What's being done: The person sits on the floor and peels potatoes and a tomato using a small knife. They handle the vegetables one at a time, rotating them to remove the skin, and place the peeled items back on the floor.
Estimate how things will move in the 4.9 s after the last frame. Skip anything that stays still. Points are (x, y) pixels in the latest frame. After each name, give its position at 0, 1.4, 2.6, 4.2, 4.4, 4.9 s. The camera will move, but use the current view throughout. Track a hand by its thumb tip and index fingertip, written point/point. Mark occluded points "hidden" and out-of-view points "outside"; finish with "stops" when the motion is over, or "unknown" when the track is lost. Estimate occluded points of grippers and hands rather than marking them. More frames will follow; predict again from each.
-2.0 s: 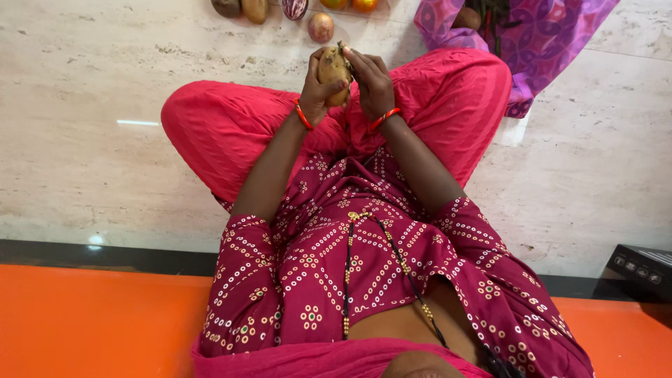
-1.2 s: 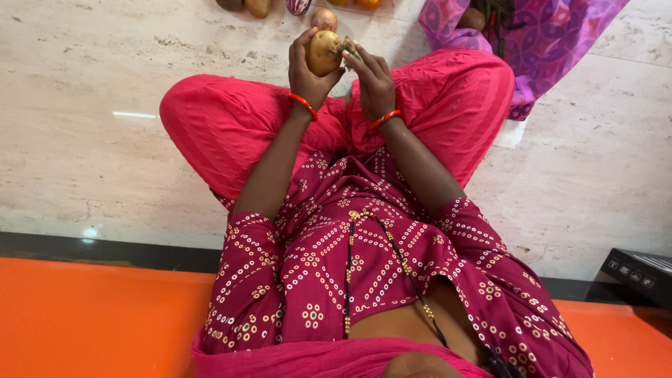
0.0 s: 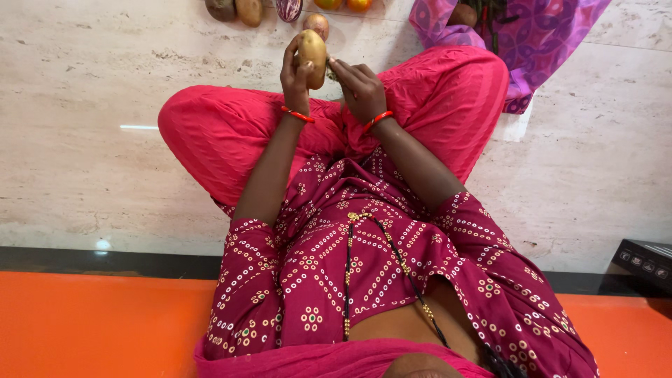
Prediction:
large yellow-brown potato: (312, 58) (321, 60) hidden outside stops
small crumpled greenish cloth: (332, 70) (341, 67) (323, 68) (428, 34) hidden hidden
left hand: (307, 63)/(299, 35) (337, 71)/(312, 44) unknown
right hand: (338, 79)/(332, 60) (348, 74)/(342, 55) (334, 76)/(320, 59) (445, 20)/(436, 23) outside/(493, 2) outside

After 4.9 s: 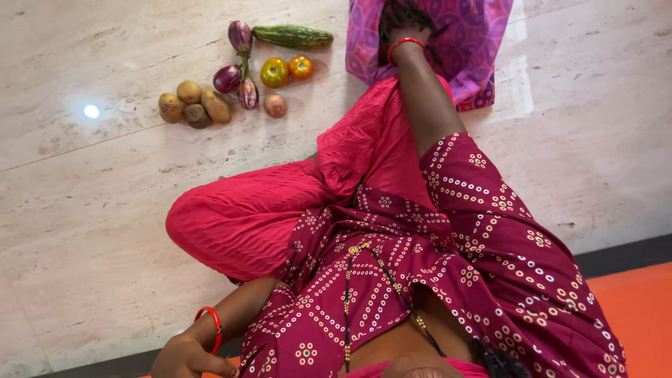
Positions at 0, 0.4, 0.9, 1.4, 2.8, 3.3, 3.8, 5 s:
small oval tan potato: (382, 48) (373, 45) (360, 41) (303, 154) (278, 130) (288, 128) (280, 127) (282, 127)
small crumpled greenish cloth: hidden hidden (377, 56) (324, 162) (284, 127) (291, 119) (288, 128) (285, 124)
right hand: (394, 37)/(395, 28) (394, 23)/(404, 10) (360, 53)/(368, 27) (309, 143)/(297, 140) (291, 136)/(284, 123) (298, 129)/(291, 115) (298, 132)/(282, 121) (300, 131)/(280, 115)

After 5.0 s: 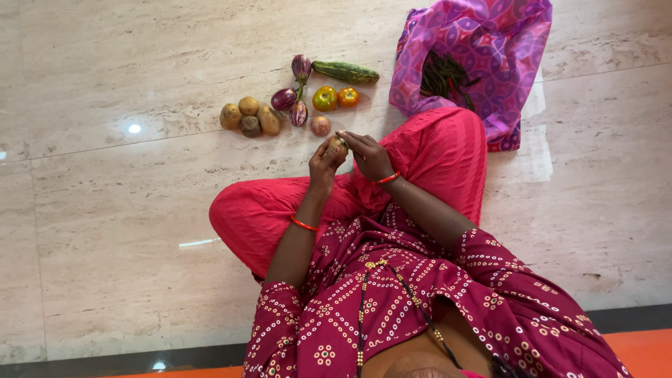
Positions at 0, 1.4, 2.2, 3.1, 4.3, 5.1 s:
small crumpled greenish cloth: (343, 142) (347, 135) (350, 136) (337, 147) (337, 146) (327, 155)
left hand: (335, 149)/(334, 137) (328, 145)/(331, 135) (346, 160)/(338, 140) (312, 144)/(339, 154) (329, 146)/(336, 149) (316, 149)/(324, 141)
right hand: (354, 151)/(341, 132) (354, 148)/(347, 127) (358, 143)/(351, 127) (349, 156)/(336, 143) (349, 153)/(337, 140) (348, 160)/(327, 151)

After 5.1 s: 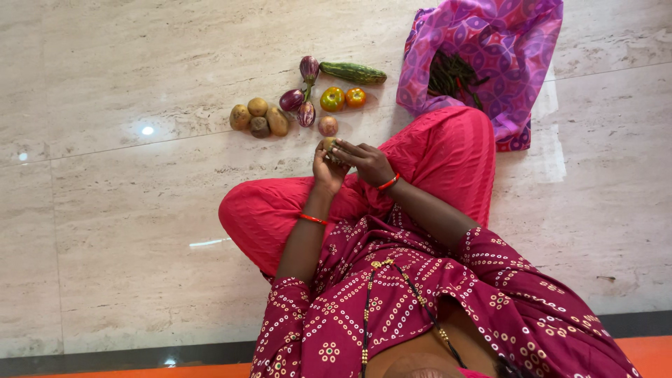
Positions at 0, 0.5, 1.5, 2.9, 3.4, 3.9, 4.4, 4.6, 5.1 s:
small oval tan potato: (330, 146) (347, 154) (324, 148) (327, 154) (326, 148) (342, 149) (350, 163) (349, 160) (331, 153)
small crumpled greenish cloth: (333, 154) (351, 145) (334, 152) (332, 153) (335, 157) (346, 143) (356, 149) (353, 145) (343, 161)
left hand: (322, 149)/(330, 141) (358, 154)/(347, 148) (310, 144)/(332, 142) (314, 144)/(317, 142) (319, 146)/(331, 145) (348, 145)/(349, 153) (348, 151)/(351, 167) (341, 145)/(350, 155) (318, 145)/(332, 147)
right hand: (354, 159)/(333, 151) (356, 149)/(347, 135) (351, 162)/(333, 152) (346, 166)/(331, 150) (352, 161)/(333, 152) (355, 152)/(345, 140) (357, 152)/(346, 145) (355, 148)/(347, 140) (344, 166)/(338, 158)

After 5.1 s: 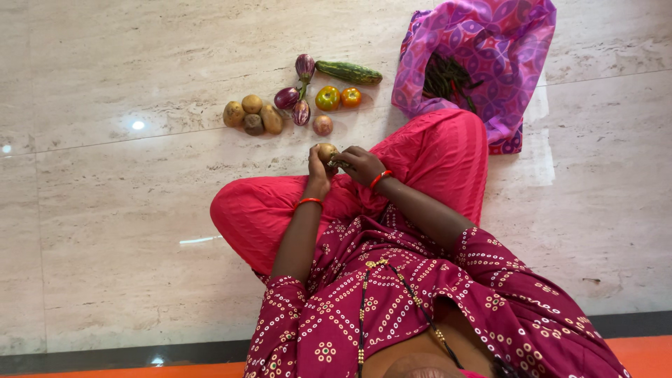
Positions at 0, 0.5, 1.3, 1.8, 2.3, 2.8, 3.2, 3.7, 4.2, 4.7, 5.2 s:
small oval tan potato: (327, 153) (334, 153) (339, 155) (331, 154) (327, 151) (344, 162) (328, 157) (341, 155) (344, 163) (338, 156) (355, 165)
small crumpled greenish cloth: (339, 162) (351, 146) (352, 141) (329, 161) (328, 160) (353, 144) (332, 162) (338, 159) (345, 156) (345, 145) (355, 145)
left hand: (315, 145)/(328, 147) (325, 144)/(338, 153) (329, 149)/(335, 145) (323, 145)/(332, 141) (315, 145)/(334, 147) (339, 146)/(351, 157) (318, 148)/(335, 153) (327, 146)/(345, 144) (332, 148)/(340, 148) (334, 148)/(334, 147) (352, 152)/(349, 150)
right hand: (340, 167)/(335, 159) (346, 151)/(346, 142) (349, 145)/(344, 137) (343, 166)/(327, 152) (343, 165)/(328, 153) (351, 145)/(349, 143) (346, 167)/(330, 151) (339, 143)/(333, 146) (336, 176)/(335, 146) (349, 146)/(340, 136) (358, 142)/(347, 141)

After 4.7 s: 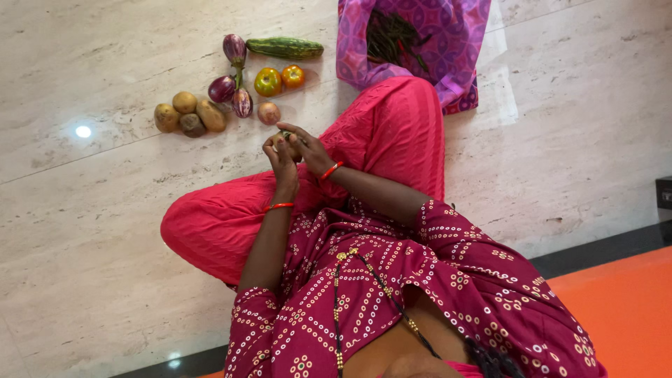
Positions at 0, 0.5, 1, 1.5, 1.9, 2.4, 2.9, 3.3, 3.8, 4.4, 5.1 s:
small oval tan potato: (284, 147) (303, 154) (292, 157) (307, 151) (305, 153) (299, 151) (294, 149) (296, 146) (298, 142) (301, 138) hidden
left hand: (277, 140)/(278, 137) (296, 142)/(294, 139) (274, 148)/(284, 140) (297, 138)/(313, 145) (296, 144)/(309, 147) (272, 143)/(288, 136) (283, 141)/(299, 143) (265, 140)/(279, 134) (271, 135)/(284, 131) (290, 133)/(301, 129) (265, 134)/(276, 126)
right hand: (291, 137)/(279, 127) (300, 130)/(288, 130) (283, 157)/(274, 145) (296, 128)/(285, 134) (292, 118)/(290, 132) (277, 163)/(266, 155) (285, 129)/(279, 140) (279, 165)/(262, 151) (281, 157)/(269, 145) (289, 123)/(282, 130) (275, 155)/(261, 143)

